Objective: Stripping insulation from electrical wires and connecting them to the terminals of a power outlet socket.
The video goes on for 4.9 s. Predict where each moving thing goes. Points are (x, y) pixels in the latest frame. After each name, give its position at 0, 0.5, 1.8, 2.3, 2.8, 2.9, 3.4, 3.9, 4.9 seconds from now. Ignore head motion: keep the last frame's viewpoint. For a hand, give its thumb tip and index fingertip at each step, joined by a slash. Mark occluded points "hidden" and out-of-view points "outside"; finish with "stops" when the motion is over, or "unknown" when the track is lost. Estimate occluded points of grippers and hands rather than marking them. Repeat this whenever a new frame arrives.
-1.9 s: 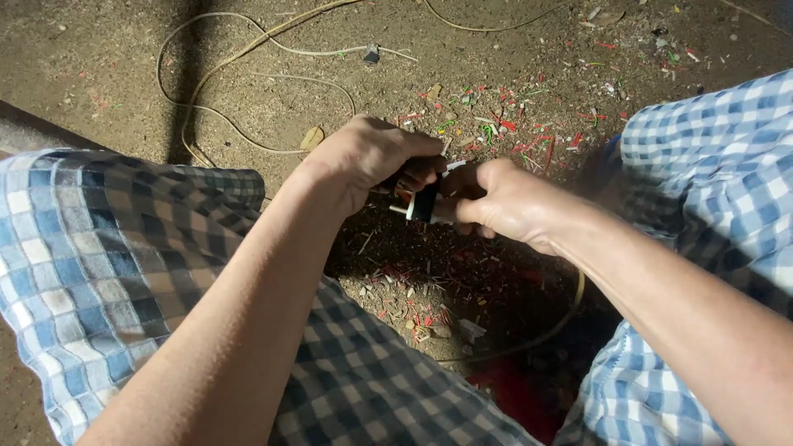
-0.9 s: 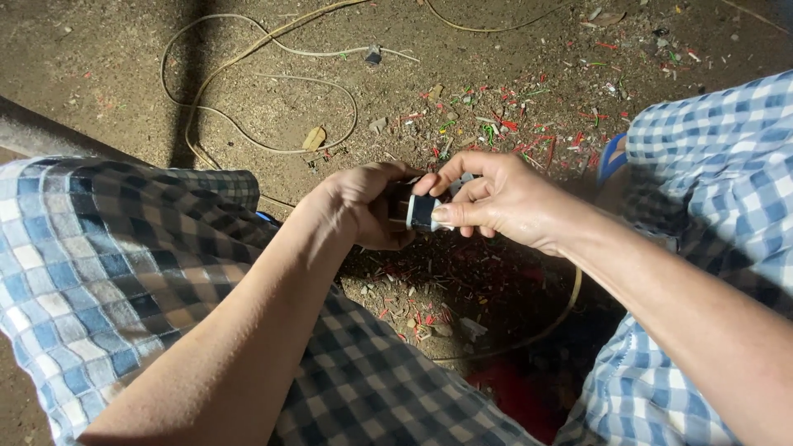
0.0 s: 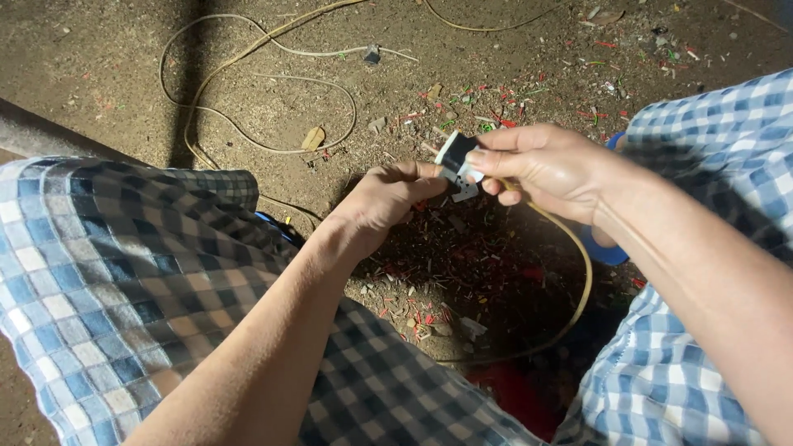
black-taped white two-pin plug on a yellow cord: (460, 154) (473, 145) (457, 154) (451, 167) (454, 166) (460, 162) stops
left hand: (443, 184)/(442, 186) (449, 176)/(445, 172) (447, 172)/(436, 174) (424, 167)/(430, 185) (404, 161)/(441, 179) (407, 161)/(446, 180) (426, 191)/(425, 186) (448, 182)/(438, 177) (436, 191)/(429, 194)
right hand: (474, 159)/(461, 153) (485, 149)/(476, 151) (467, 166)/(471, 157) (472, 183)/(463, 167) (461, 182)/(462, 180) (472, 177)/(465, 181) (473, 162)/(469, 169) (466, 162)/(463, 170) (468, 159)/(471, 162)

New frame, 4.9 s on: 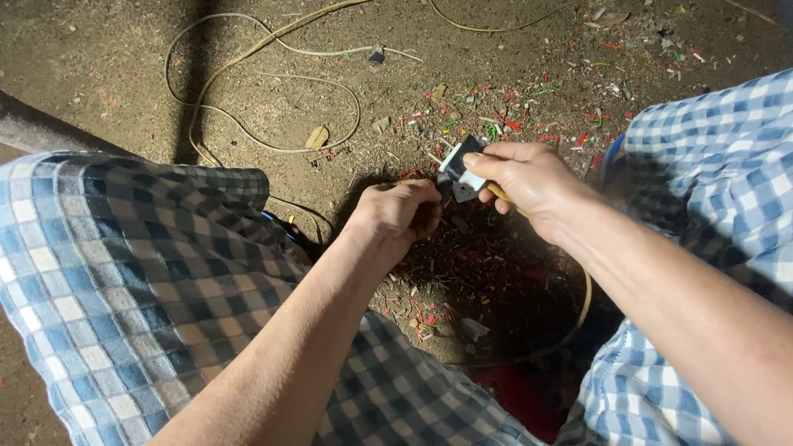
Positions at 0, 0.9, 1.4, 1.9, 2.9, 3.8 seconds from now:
black-taped white two-pin plug on a yellow cord: (462, 160) (458, 162) (450, 165) (447, 170) (452, 181) (450, 197)
left hand: (438, 193)/(431, 197) (453, 167)/(420, 160) (447, 173)/(417, 166) (447, 177)/(416, 165) (445, 183)/(417, 172) (444, 185)/(430, 190)
right hand: (472, 162)/(474, 165) (464, 163)/(461, 170) (476, 150)/(473, 137) (467, 178)/(457, 169) (452, 204)/(448, 175) (438, 214)/(442, 185)

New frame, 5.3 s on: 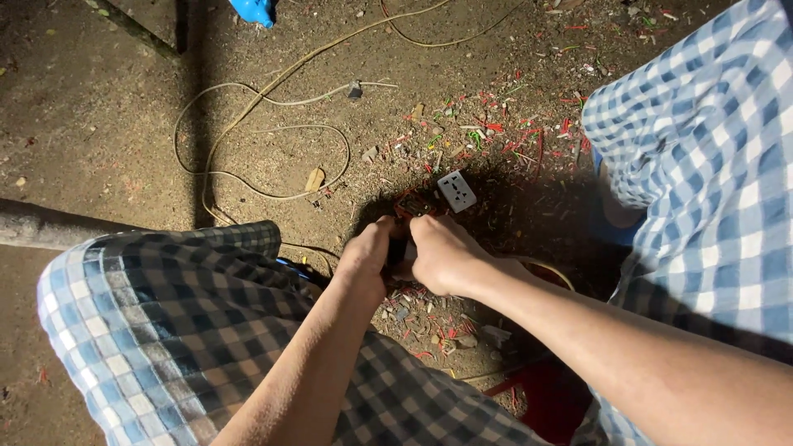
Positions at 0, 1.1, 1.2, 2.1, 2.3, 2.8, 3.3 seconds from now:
black-taped white two-pin plug on a yellow cord: (399, 249) (400, 239) (404, 234) (399, 227) (400, 229) (406, 228) (416, 230)
left hand: (402, 221)/(396, 235) (367, 220)/(368, 222) (390, 214)/(378, 223) (397, 210)/(389, 201) (393, 213)/(386, 206) (399, 214)/(380, 201) (413, 217)/(390, 197)
right hand: (429, 263)/(416, 246) (422, 224)/(410, 230) (439, 242)/(407, 219) (412, 248)/(405, 221) (411, 251)/(407, 214) (427, 246)/(407, 230) (439, 249)/(415, 217)

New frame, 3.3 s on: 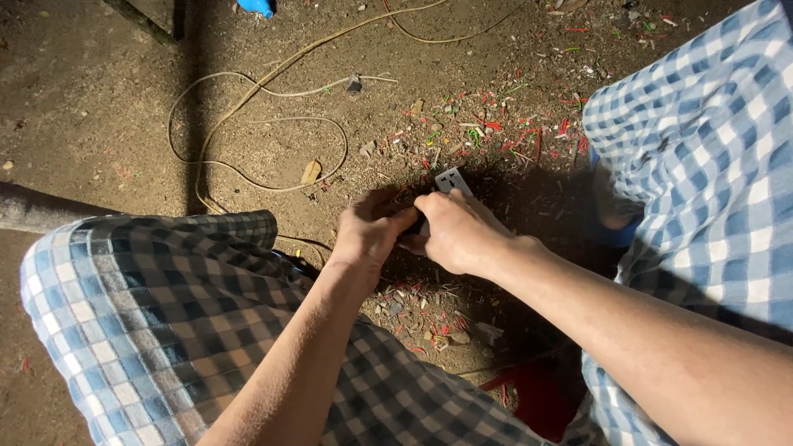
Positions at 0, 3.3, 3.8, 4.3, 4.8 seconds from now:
black-taped white two-pin plug on a yellow cord: (416, 224) (451, 225) (454, 228) (448, 236) (439, 230)
right hand: (438, 244)/(416, 211) (445, 242)/(452, 239) (445, 250)/(456, 238) (439, 256)/(448, 249) (445, 220)/(439, 224)

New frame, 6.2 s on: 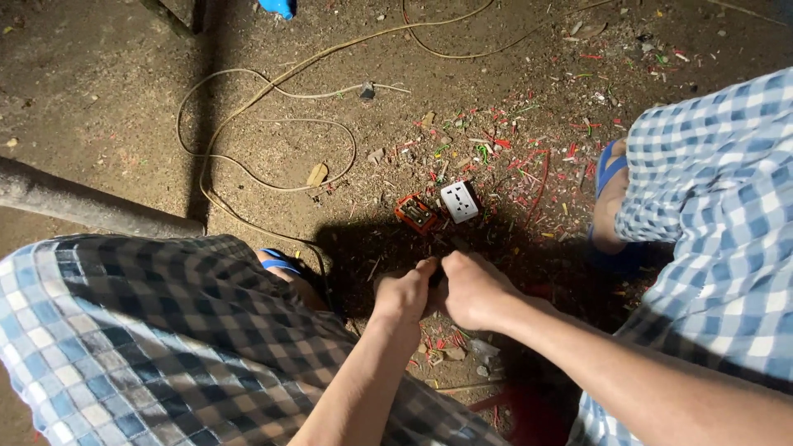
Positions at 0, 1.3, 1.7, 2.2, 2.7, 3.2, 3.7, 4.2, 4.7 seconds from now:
black-taped white two-pin plug on a yellow cord: (437, 275) (428, 253) (432, 250) (434, 249) (437, 246) (435, 247) (436, 252) (434, 246) (430, 250)
left hand: (430, 256)/(424, 279) (413, 240)/(412, 259) (420, 234)/(419, 251) (425, 230)/(418, 245) (425, 235)/(430, 255) (433, 235)/(431, 258) (431, 241)/(429, 263) (433, 229)/(426, 245) (430, 233)/(424, 244)
right hand: (453, 289)/(450, 297) (435, 232)/(423, 236) (448, 271)/(431, 234) (446, 270)/(433, 230) (458, 266)/(444, 227) (454, 268)/(439, 238) (449, 273)/(437, 246) (438, 266)/(438, 249) (438, 263)/(446, 239)

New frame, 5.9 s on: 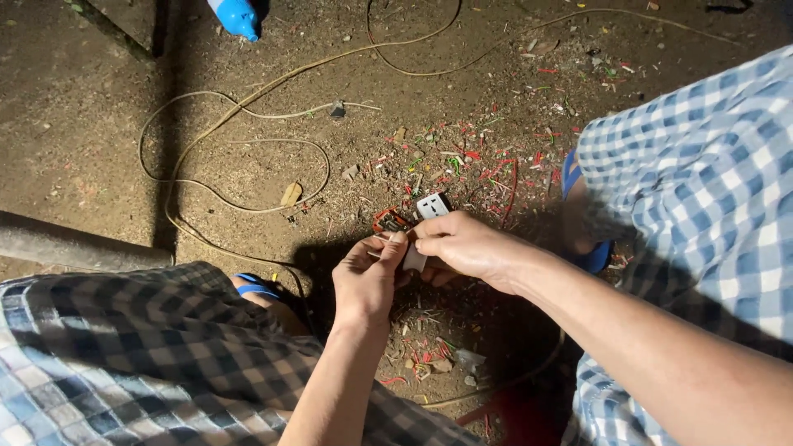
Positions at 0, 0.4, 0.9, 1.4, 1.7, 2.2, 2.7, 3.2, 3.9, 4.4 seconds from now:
black-taped white two-pin plug on a yellow cord: (410, 254) (422, 253) (409, 249) (421, 257) (425, 262) (435, 257) (433, 260) (425, 265) (417, 271) (416, 274)
left hand: (401, 233)/(397, 244) (414, 228)/(408, 240) (395, 225)/(392, 240) (403, 236)/(396, 252) (414, 239)/(404, 254) (417, 249)/(410, 251) (417, 254)/(404, 251) (409, 252)/(395, 256) (394, 252)/(395, 269) (389, 250)/(375, 262)
right hand: (408, 250)/(405, 239) (418, 241)/(418, 236) (423, 258)/(408, 229) (407, 278)/(407, 247) (414, 278)/(412, 258) (459, 277)/(432, 247) (439, 277)/(425, 253) (447, 293)/(414, 269) (451, 296)/(424, 254) (439, 267)/(421, 258)

